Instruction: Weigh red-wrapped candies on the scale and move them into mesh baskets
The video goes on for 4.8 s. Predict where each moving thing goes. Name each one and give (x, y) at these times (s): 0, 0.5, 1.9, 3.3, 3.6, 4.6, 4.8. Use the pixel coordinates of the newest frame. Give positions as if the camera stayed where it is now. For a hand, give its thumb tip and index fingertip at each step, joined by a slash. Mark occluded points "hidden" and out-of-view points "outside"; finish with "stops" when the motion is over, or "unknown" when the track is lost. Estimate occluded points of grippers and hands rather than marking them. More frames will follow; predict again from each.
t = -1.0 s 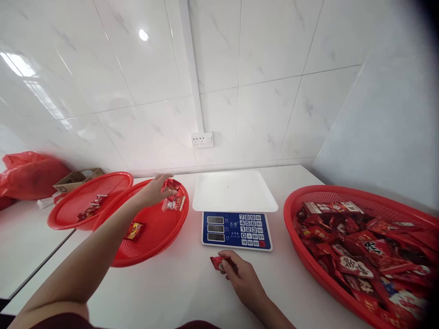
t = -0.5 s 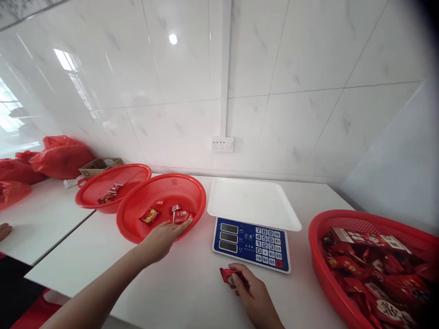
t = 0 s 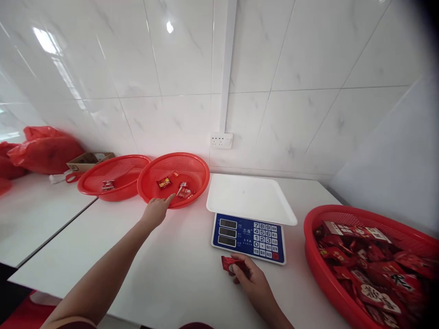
red mesh basket with a few snacks: (174, 179) (171, 182) (159, 181) stops
red-wrapped candy: (229, 264) (252, 205) (243, 185) stops
handful of red-wrapped candies: hidden hidden hidden hidden (369, 240) (263, 195) (258, 199)
left hand: (161, 206)/(173, 194) (181, 206)/(180, 196) (223, 202)/(227, 191) (220, 203)/(225, 198) (219, 203)/(225, 197) (203, 193)/(210, 188) (204, 193)/(210, 188)
right hand: (232, 261)/(230, 256) (255, 213)/(267, 199) (330, 263)/(322, 253) (345, 259)/(331, 245) (361, 247)/(355, 235) (259, 183)/(258, 182) (256, 185)/(255, 182)

